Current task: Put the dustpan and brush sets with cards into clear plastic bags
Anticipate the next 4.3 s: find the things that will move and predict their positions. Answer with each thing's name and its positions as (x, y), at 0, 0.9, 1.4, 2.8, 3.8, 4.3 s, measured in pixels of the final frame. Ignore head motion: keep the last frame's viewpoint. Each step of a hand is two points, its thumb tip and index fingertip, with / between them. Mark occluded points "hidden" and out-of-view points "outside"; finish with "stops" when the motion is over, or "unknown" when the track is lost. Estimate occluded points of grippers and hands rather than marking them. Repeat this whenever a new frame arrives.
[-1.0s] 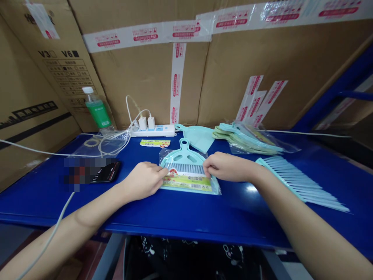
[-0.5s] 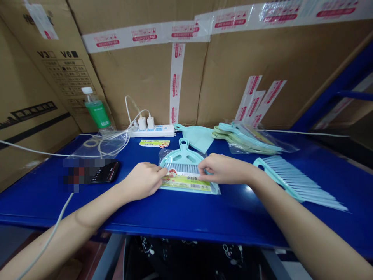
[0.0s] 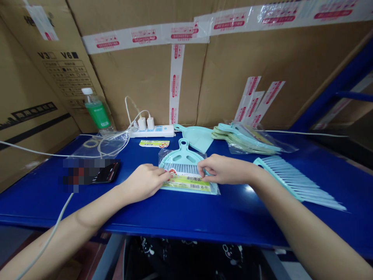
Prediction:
bagged light blue dustpan and brush set with card: (186, 170) (186, 170) (186, 169) (178, 157) (188, 156) (190, 158)
left hand: (164, 179)/(170, 178) (162, 179)/(172, 181) (156, 176)/(156, 181) (163, 183)/(164, 185) (156, 170)/(161, 163) (159, 171)/(152, 166)
right hand: (205, 178)/(204, 181) (216, 178)/(201, 185) (220, 173)/(212, 184) (190, 147)/(186, 143) (196, 147)/(190, 142) (196, 147)/(188, 145)

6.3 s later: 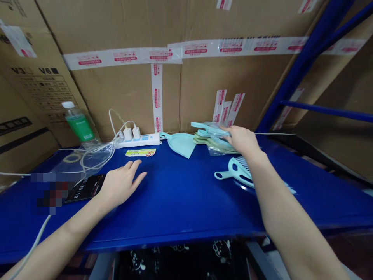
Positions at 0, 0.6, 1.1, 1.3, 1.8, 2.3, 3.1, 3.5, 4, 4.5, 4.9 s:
bagged light blue dustpan and brush set with card: (218, 131) (223, 134) (226, 133) (228, 134) stops
left hand: (142, 172)/(139, 163) (142, 176)/(140, 169) (141, 177)/(140, 170) (141, 178)/(141, 170) (140, 179)/(141, 171) (140, 181)/(141, 173) (140, 181)/(140, 178) stops
right hand: (222, 137)/(217, 130) (216, 142)/(214, 130) (212, 138)/(209, 128) (209, 139)/(203, 126) (205, 146)/(196, 135) (204, 146)/(194, 136) (200, 146)/(195, 140) stops

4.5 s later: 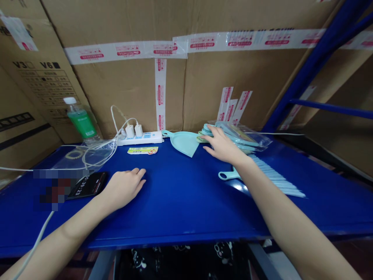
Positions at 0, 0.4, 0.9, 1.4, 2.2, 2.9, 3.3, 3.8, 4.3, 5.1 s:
light blue hand brush: (267, 173) (267, 173) (267, 173) (267, 173) (267, 173) (267, 173) (267, 173) (267, 173) (241, 177) (225, 178)
left hand: (142, 180)/(142, 177) (142, 180)/(142, 177) (142, 180)/(142, 176) (141, 181)/(142, 178) (141, 180)/(142, 177) (141, 180)/(142, 177) (141, 179)/(140, 176) (140, 176)/(140, 174) (144, 176)/(151, 173) (175, 160)/(182, 152)
right hand: (204, 146)/(199, 139) (204, 145)/(198, 140) (204, 144)/(199, 137) (205, 152)/(198, 147) (209, 161)/(202, 155) (210, 159)/(210, 156) (212, 170)/(214, 163) (226, 178)/(223, 172) (218, 168)/(216, 169) (192, 156)/(190, 158)

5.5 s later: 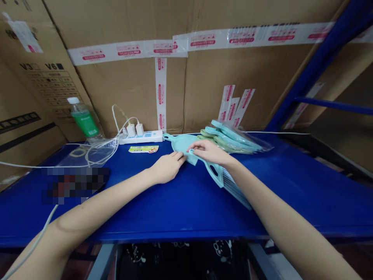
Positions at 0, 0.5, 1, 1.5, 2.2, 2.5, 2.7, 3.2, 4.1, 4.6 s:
light blue hand brush: (223, 176) (213, 175) (200, 180) (196, 180) (191, 178) (190, 178) (189, 177) (188, 180) stops
light blue dustpan: (185, 145) (191, 168) (195, 178) (195, 179) (195, 180) (195, 180) (194, 180) (192, 182) stops
left hand: (178, 165)/(186, 158) (181, 195)/(194, 183) (185, 221)/(205, 207) (161, 176)/(172, 171) (156, 173)/(166, 160) (153, 170)/(163, 165) (155, 165)/(159, 170) (162, 168)/(167, 173) (162, 171)/(169, 173) (161, 172)/(169, 173)
right hand: (192, 152)/(187, 154) (185, 161)/(176, 152) (175, 165)/(171, 157) (170, 164)/(167, 158) (178, 182)/(174, 156) (177, 183)/(171, 158) (176, 185)/(169, 159) (174, 193)/(167, 161) (173, 194)/(165, 162) (173, 194)/(164, 164)

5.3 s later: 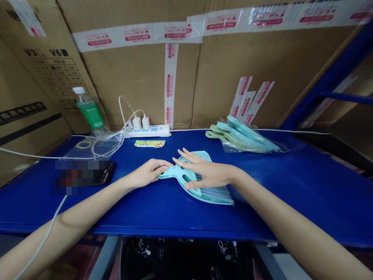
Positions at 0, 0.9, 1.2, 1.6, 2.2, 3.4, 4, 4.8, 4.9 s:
light blue hand brush: (198, 177) (193, 177) (185, 177) stops
light blue dustpan: (202, 180) (198, 180) (191, 181) stops
yellow-green printed label card: (150, 143) (150, 143) (150, 143) (150, 143) (148, 143) (183, 173) (197, 174) (196, 177) (196, 178)
left hand: (170, 169)/(175, 169) (168, 170)/(172, 171) (161, 168)/(159, 175) (149, 152)/(154, 152) (155, 155)/(158, 149) (177, 183)/(182, 182) (179, 189)/(181, 188) stops
right hand: (182, 191)/(171, 159) (184, 193)/(171, 160) (186, 193)/(173, 162) (184, 191)/(172, 162) (184, 191)/(172, 161) (178, 167)/(171, 151) (194, 168)/(185, 146) (193, 170)/(184, 151) (193, 179)/(180, 157)

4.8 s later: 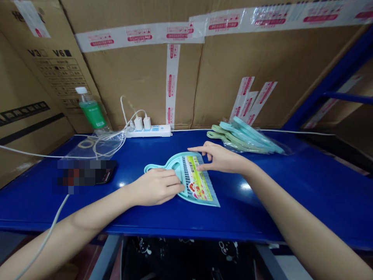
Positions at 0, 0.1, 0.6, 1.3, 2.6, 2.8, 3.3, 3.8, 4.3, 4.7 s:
left hand: (180, 191)/(182, 189) (180, 190)/(182, 189) (180, 191)/(182, 189) (180, 190)/(182, 189) (184, 199)/(181, 191) (184, 202)/(181, 191) (184, 201)/(181, 192) (184, 202)/(180, 192) (178, 182)/(175, 179) (171, 171)/(169, 171)
right hand: (194, 170)/(185, 150) (194, 179)/(181, 157) (194, 186)/(183, 161) (196, 198)/(184, 160) (197, 153)/(193, 158) (196, 153)/(193, 158) (197, 153)/(194, 158) (195, 153)/(194, 159) (198, 154)/(194, 159) (199, 154)/(195, 160)

